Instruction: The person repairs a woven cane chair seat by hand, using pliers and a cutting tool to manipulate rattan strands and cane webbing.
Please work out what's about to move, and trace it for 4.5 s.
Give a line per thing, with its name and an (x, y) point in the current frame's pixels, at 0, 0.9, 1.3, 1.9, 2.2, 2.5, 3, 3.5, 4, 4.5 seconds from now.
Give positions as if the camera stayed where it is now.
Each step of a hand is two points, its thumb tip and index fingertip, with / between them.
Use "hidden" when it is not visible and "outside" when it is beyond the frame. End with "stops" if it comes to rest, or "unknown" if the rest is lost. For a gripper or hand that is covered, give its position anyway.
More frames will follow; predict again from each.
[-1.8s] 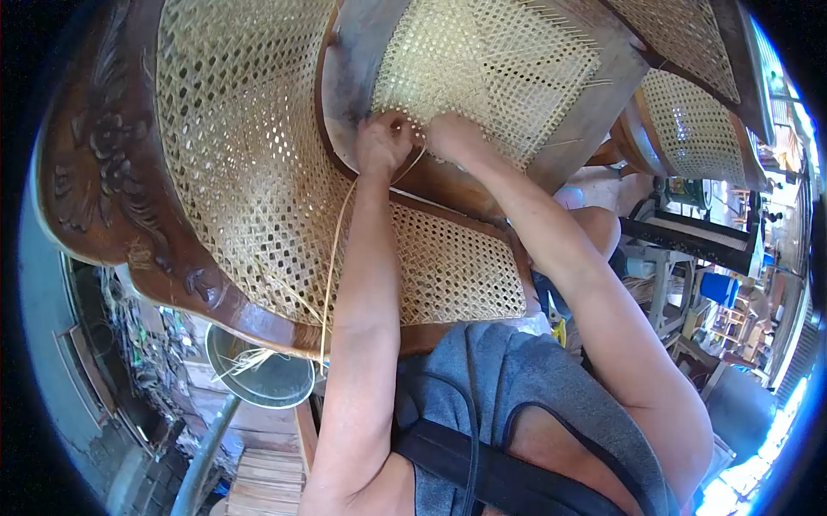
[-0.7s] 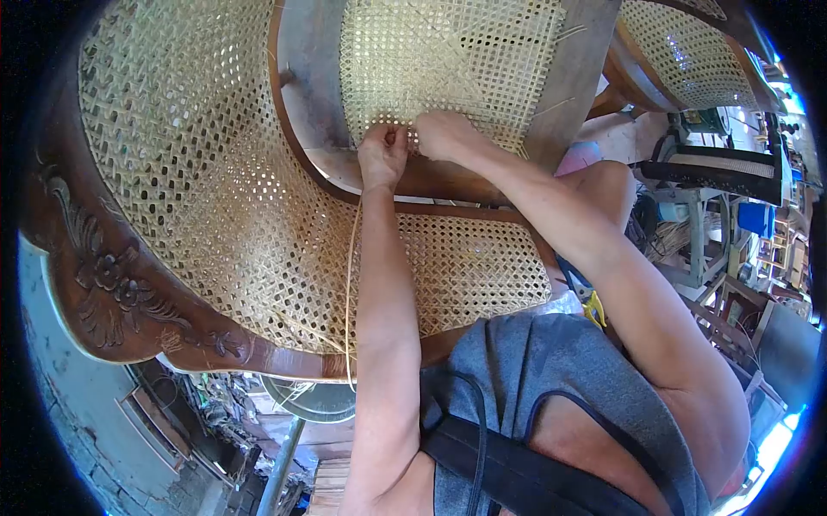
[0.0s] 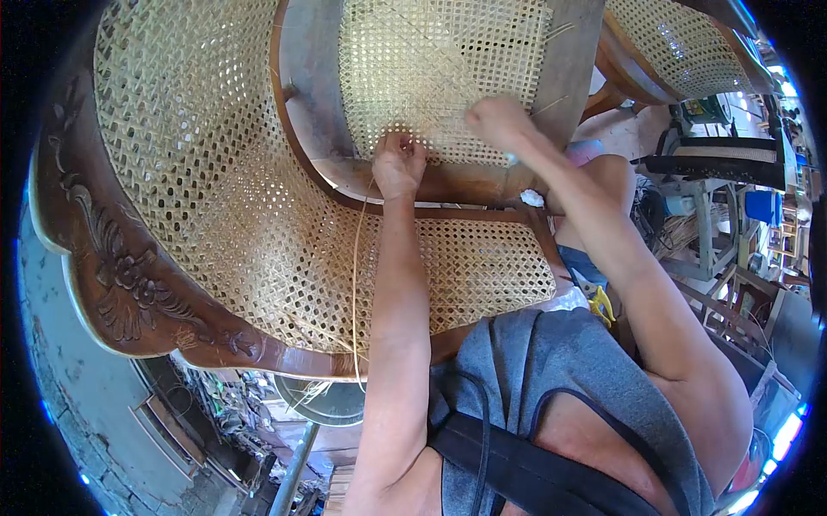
long thin rattan strand: (360, 217) (352, 247) (354, 246) (366, 228) (354, 226) (365, 228) (369, 227) (363, 219) (372, 231) (372, 239)
small metal tool with pale blue handle: (498, 142) (457, 129) (463, 125) (472, 119) (432, 146) (454, 131) (507, 99) (574, 64) (475, 144) (452, 153)
left hand: (413, 141)/(407, 142) (368, 166)/(374, 174) (369, 166)/(374, 173) (403, 149)/(398, 153) (397, 152)/(395, 149) (403, 147)/(400, 146) (395, 149)/(388, 149) (519, 72)/(515, 82) (400, 113)/(394, 110) (401, 137)/(396, 138)
right hand: (466, 122)/(479, 132) (459, 121)/(448, 115) (461, 126)/(457, 130) (462, 127)/(450, 120) (430, 144)/(430, 139) (500, 78)/(504, 72) (537, 52)/(539, 45) (556, 9)/(546, 15) (453, 136)/(458, 142) (431, 140)/(438, 137)

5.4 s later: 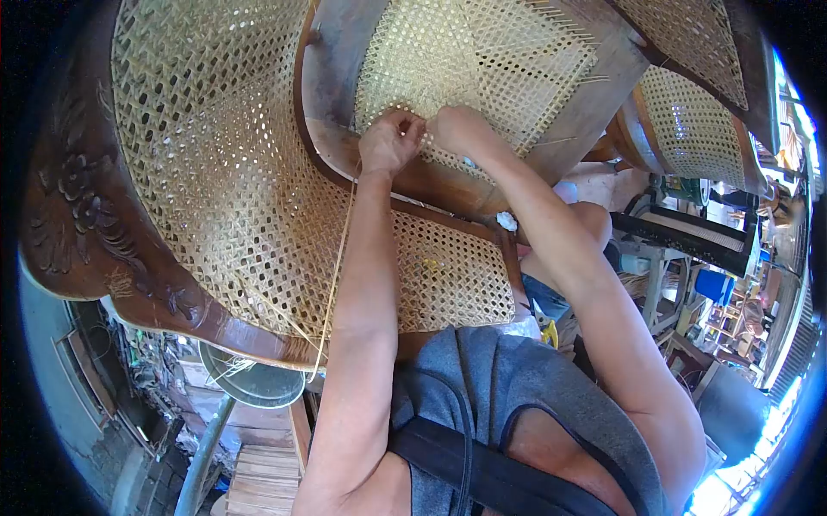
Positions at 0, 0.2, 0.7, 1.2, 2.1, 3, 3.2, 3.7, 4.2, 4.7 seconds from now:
long thin rattan strand: (351, 204) (351, 193) (353, 184) (353, 185) (368, 165) (366, 162) (371, 166) (356, 184) (368, 168) (392, 173)
small metal tool with pale blue handle: (454, 150) (457, 149) (466, 147) (461, 149) (493, 146) (512, 152) (517, 154) (448, 127) (574, 106) (533, 119)
left hand: (420, 122)/(413, 123) (428, 116)/(421, 110) (429, 122)/(427, 120) (428, 122)/(422, 121) (456, 114)/(456, 114) (441, 124)/(439, 116) (434, 125)/(424, 118) (425, 130)/(422, 128) (435, 127)/(425, 121) (575, 119)/(566, 115)
right hand: (442, 135)/(447, 135) (470, 133)/(478, 138) (459, 133)/(464, 139) (455, 132)/(455, 132) (480, 127)/(486, 138) (470, 128)/(474, 137) (502, 122)/(507, 130) (443, 123)/(445, 120) (574, 104)/(574, 96) (490, 128)/(486, 119)

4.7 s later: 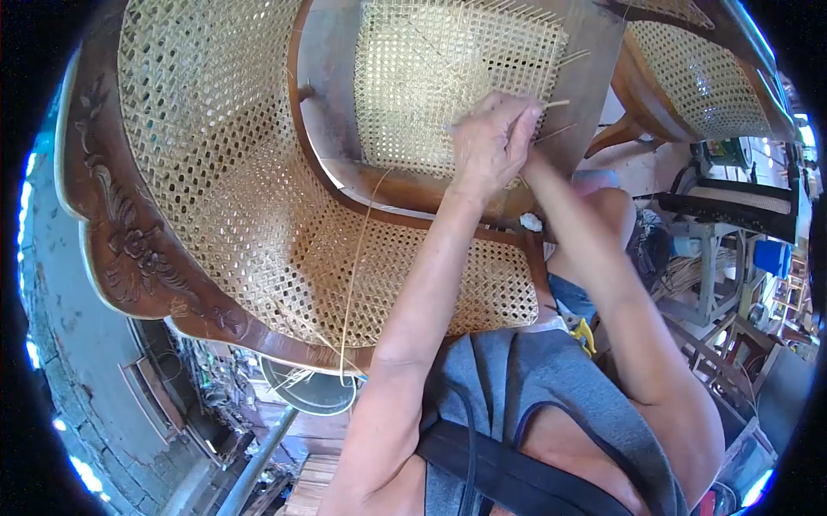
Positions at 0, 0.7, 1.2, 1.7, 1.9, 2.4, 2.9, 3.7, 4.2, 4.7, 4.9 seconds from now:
long thin rattan strand: (371, 204) (369, 205) (370, 204) (373, 195) (375, 191) (373, 195) (377, 188) (379, 184) stops
small metal tool with pale blue handle: (520, 116) (469, 151) (476, 149) (541, 147) (512, 138) (481, 145) hidden hidden (485, 136) (520, 113) (475, 122)
left hand: (532, 110)/(527, 107) (438, 133)/(430, 134) (437, 131)/(434, 134) (460, 120)/(453, 115) (468, 121)/(469, 120) (449, 126)/(443, 128) (457, 131)/(450, 126) (457, 120)/(451, 122) (465, 125)/(460, 122) (448, 136)/(438, 137) (448, 139)/(446, 139)
right hand: (483, 135)/(480, 128) (463, 138)/(464, 135) (466, 133)/(468, 131) (514, 118)/(526, 127) (494, 119)/(505, 127) (472, 137)/(475, 134) (497, 121)/(507, 131) (488, 131)/(489, 130) (484, 129)/(488, 129) (499, 115)/(492, 111) (464, 125)/(458, 113)

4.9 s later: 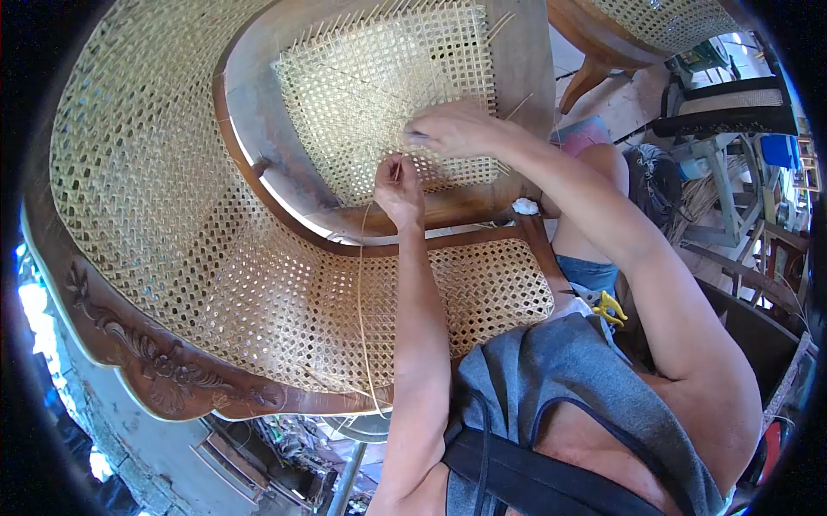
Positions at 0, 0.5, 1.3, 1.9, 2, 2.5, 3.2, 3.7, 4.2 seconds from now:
long thin rattan strand: (363, 226) (359, 232) (360, 245) (352, 240) (355, 236) (356, 238) (357, 235) (358, 227) (363, 220)
small metal tool with pale blue handle: (424, 137) (463, 98) (483, 112) (498, 123) (476, 135) (455, 141) (462, 133) (484, 116) hidden
left hand: (409, 159)/(407, 160) (405, 159)/(403, 158) (404, 158)/(399, 154) (396, 131)/(396, 129) (406, 138)/(406, 138) (415, 133)/(409, 135) (416, 133)/(410, 136) (430, 113)/(432, 106) (419, 125)/(419, 130)
right hand: (413, 145)/(405, 132) (446, 102)/(448, 102) (480, 47)/(484, 47) (460, 122)/(480, 122) (446, 129)/(461, 129) (439, 131)/(442, 126) (441, 129)/(449, 125) (453, 97)/(471, 99) (452, 125)/(451, 122)

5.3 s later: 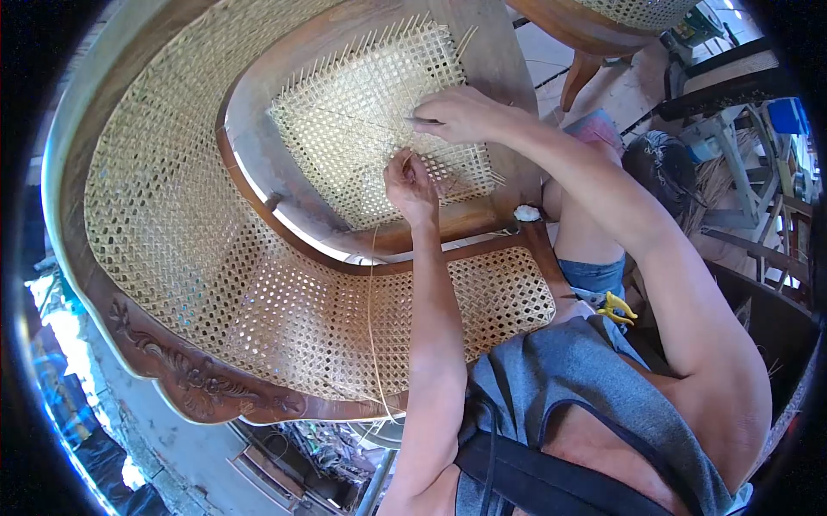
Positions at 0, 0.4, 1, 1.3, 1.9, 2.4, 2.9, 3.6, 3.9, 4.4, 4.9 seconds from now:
long thin rattan strand: (373, 243) (379, 239) (372, 294) (385, 283) (378, 272) (367, 253) (365, 256) (361, 257) (366, 251) (365, 251) (378, 238)
small metal tool with pale blue handle: (429, 123) (458, 66) (590, 133) (566, 134) (515, 143) (446, 135) (442, 129) (463, 102) (456, 123) (462, 127) (448, 122)
left hand: (413, 157)/(409, 153) (415, 157)/(412, 151) (323, 203)/(327, 193) (419, 133)/(404, 121) (400, 114)/(403, 112) (405, 144)/(401, 146) (419, 136)/(410, 137) (432, 117)/(432, 110) (414, 133)/(417, 137) (415, 131)/(413, 134) (427, 130)/(420, 124)
right hand: (420, 129)/(422, 121) (461, 72)/(456, 69) (570, 104)/(555, 99) (551, 114)/(546, 124) (511, 138)/(496, 125) (439, 134)/(442, 128) (438, 121)/(439, 118) (447, 96)/(466, 88) (458, 122)/(459, 117) (444, 127)/(445, 122) (472, 96)/(477, 96)

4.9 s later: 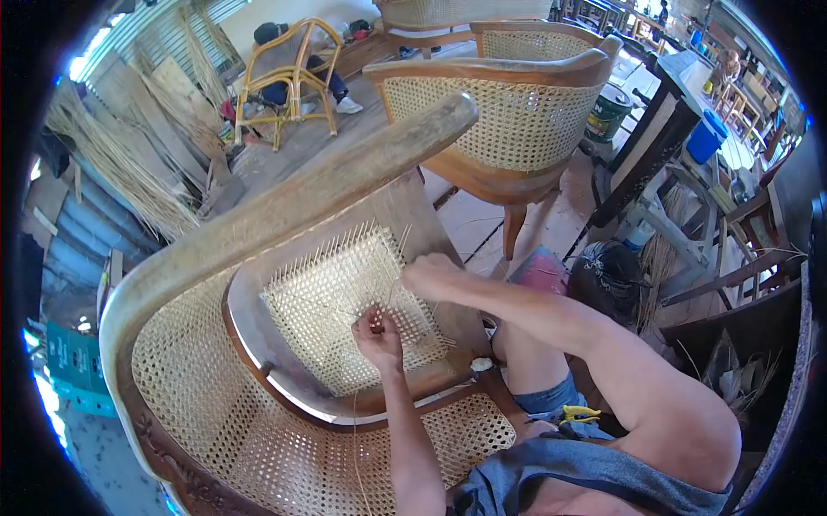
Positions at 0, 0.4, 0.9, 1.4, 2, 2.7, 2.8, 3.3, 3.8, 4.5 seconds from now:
long thin rattan strand: (355, 400) (358, 401) (348, 431) (345, 412) (345, 412) (346, 411) (346, 411) (342, 411) (346, 407) (349, 405)
small metal tool with pale blue handle: (399, 306) (389, 305) (400, 301) (410, 298) (410, 303) (412, 290) (413, 287) (415, 276) (414, 303) (433, 241)
left hand: (384, 314)/(378, 310) (384, 320)/(380, 318) (393, 293)/(393, 287) (377, 310)/(375, 310) (375, 311)/(374, 311) (382, 310)/(379, 307) (385, 311)/(381, 308) (385, 288)/(385, 285) (385, 300)/(382, 302) (403, 283)/(395, 277)
right hand: (414, 283)/(419, 281) (383, 308)/(389, 302) (390, 291)/(392, 285) (409, 298)/(412, 295) (401, 304)/(405, 297) (397, 299)/(404, 293) (399, 293)/(408, 288) (398, 274)/(418, 270) (404, 293)/(406, 289) (416, 244)/(439, 241)

